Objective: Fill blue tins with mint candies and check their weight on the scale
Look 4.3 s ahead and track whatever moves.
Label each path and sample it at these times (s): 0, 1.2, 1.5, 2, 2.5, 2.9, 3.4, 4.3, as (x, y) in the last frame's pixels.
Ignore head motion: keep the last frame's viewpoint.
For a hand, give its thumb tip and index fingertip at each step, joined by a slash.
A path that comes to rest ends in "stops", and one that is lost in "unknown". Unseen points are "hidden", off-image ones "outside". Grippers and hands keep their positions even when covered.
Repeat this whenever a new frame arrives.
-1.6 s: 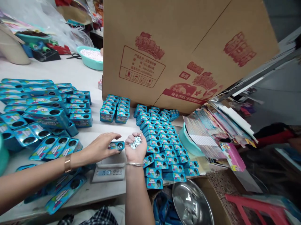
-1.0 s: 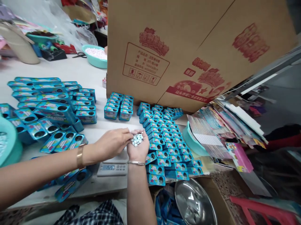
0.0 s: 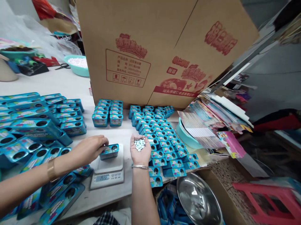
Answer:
handful of pale blue mints: (140, 145) (164, 150) (163, 154) (149, 149) (140, 146) (137, 144) (133, 145) (131, 142)
blue candy tin: hidden (144, 161) (143, 158) (109, 152) (109, 152) (109, 152) (111, 152) (125, 137)
left hand: (105, 146)/(106, 148) (135, 166)/(141, 150) (135, 164)/(138, 158) (103, 159)/(107, 136) (96, 157)/(93, 131) (105, 160)/(108, 137) (108, 157)/(113, 146) (122, 134)/(131, 136)
right hand: (144, 137)/(145, 138) (167, 142)/(170, 145) (167, 145)/(170, 148) (152, 140)/(154, 141) (143, 137)/(143, 139) (140, 135)/(139, 137) (137, 135)/(136, 138) (134, 135)/(134, 136)

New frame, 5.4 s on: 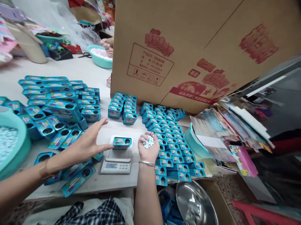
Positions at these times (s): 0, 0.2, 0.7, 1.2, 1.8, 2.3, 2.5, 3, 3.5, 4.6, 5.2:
handful of pale blue mints: (149, 142) (147, 139) (145, 136) (142, 135) (146, 138) (144, 138) (148, 139) (152, 140) (154, 141) (153, 141) (155, 144)
blue candy tin: (122, 142) (122, 142) (122, 142) (122, 142) (122, 142) (122, 142) (122, 142) (122, 142) (122, 142) (115, 116) (115, 116)
blue candy tin: (96, 152) (96, 152) (96, 152) (96, 152) (96, 152) (96, 152) (96, 152) (96, 152) (96, 152) (96, 152) (115, 143)
left hand: (113, 144)/(108, 119) (106, 146)/(105, 125) (115, 148)/(118, 129) (137, 139)/(140, 138) (140, 140)/(144, 142) (144, 139)/(143, 137) (137, 137)/(135, 136) (131, 136)/(134, 136) (126, 141)/(129, 125) (107, 139)/(114, 130) (117, 143)/(113, 143)
right hand: (153, 134)/(153, 135) (152, 131)/(152, 133) (149, 128)/(148, 129) (146, 127)/(145, 130) (150, 130)/(149, 133) (148, 131)/(150, 134) (152, 133)/(154, 134) (155, 134)/(157, 135) (158, 134)/(160, 136) (156, 134)/(157, 135) (157, 136)/(160, 138)

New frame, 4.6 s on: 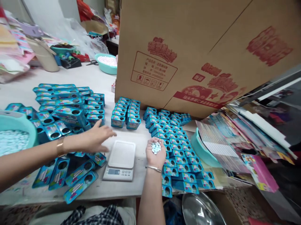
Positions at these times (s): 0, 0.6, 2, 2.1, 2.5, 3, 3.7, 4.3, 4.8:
handful of pale blue mints: (156, 148) (158, 150) (149, 147) (147, 146) (147, 146) (147, 147) (150, 149) (153, 149) (156, 149)
blue candy tin: (97, 157) (117, 148) (127, 152) (127, 152) (127, 152) (127, 152) (127, 152) (125, 149) (116, 126)
left hand: (110, 145)/(117, 135) (120, 149)/(116, 149) (128, 153)/(133, 140) (132, 148)/(136, 141) (141, 147)/(144, 146) (143, 146)/(142, 148) (134, 145)/(130, 146) (121, 149)/(125, 144) (111, 141)/(114, 130)
right hand: (159, 140)/(161, 142) (161, 142)/(163, 145) (153, 137)/(153, 139) (152, 137)/(151, 138) (150, 136)/(150, 139) (149, 138)/(150, 140) (153, 140)/(155, 142) unknown

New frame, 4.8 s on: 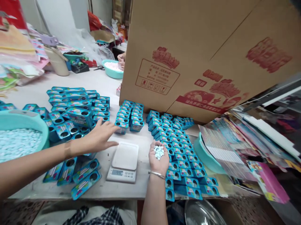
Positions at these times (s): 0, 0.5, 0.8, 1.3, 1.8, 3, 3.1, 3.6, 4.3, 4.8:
handful of pale blue mints: (159, 152) (151, 151) (154, 152) (157, 153) (160, 151) (152, 148) (151, 148) (156, 151) (161, 152) (164, 155)
blue candy tin: (86, 170) (89, 170) (97, 162) (115, 155) (130, 149) (130, 149) (130, 149) (130, 149) (133, 147) (137, 130)
left hand: (115, 142)/(119, 131) (99, 161)/(97, 163) (102, 158)/(98, 162) (138, 149)/(137, 148) (109, 142)/(116, 125) (147, 146)/(149, 147) (147, 146)/(148, 146) (140, 141)/(145, 136) (134, 147)/(140, 142) (134, 139)/(139, 128)
right hand: (162, 145)/(163, 145) (153, 143)/(156, 144) (158, 145)/(159, 145) (161, 146)/(163, 147) (163, 144)/(164, 145) (154, 140)/(156, 141) (154, 140)/(155, 142) (159, 144)/(161, 145) (164, 145)/(166, 146) (166, 148)/(168, 148)

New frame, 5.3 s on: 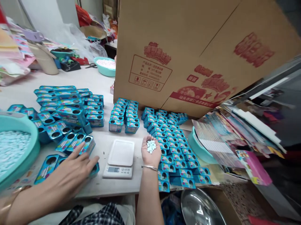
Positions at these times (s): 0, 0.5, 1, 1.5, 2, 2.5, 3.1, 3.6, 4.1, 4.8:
handful of pale blue mints: (151, 146) (156, 150) (150, 144) (148, 145) (148, 146) (146, 144) (144, 144) (150, 145) (156, 147) (154, 146)
blue candy tin: (108, 161) (126, 146) (125, 146) (125, 146) (125, 146) (125, 146) (125, 146) (125, 146) (125, 146) (117, 131)
right hand: (154, 139)/(155, 139) (159, 142)/(160, 143) (152, 137)/(153, 137) (151, 138)/(152, 138) (152, 140)/(152, 140) (149, 135)/(148, 133) (148, 137)/(149, 137) (153, 139)/(155, 139) (159, 141)/(161, 141) (157, 140)/(158, 140)

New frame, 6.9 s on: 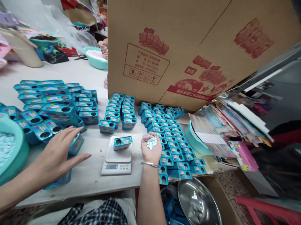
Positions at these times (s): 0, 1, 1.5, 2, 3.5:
handful of pale blue mints: (152, 143) (146, 143) (148, 145) (142, 145) (138, 142)
blue candy tin: (123, 143) (123, 141) (122, 146) (132, 137) (138, 137)
left hand: (87, 152)/(84, 129) (124, 145)/(120, 135) (111, 148)/(123, 134) (130, 140)/(135, 134) (137, 137)/(144, 135)
right hand: (154, 134)/(156, 136) (149, 136)/(150, 137) (151, 139)/(151, 140) (146, 138)/(146, 139) (141, 133)/(141, 132)

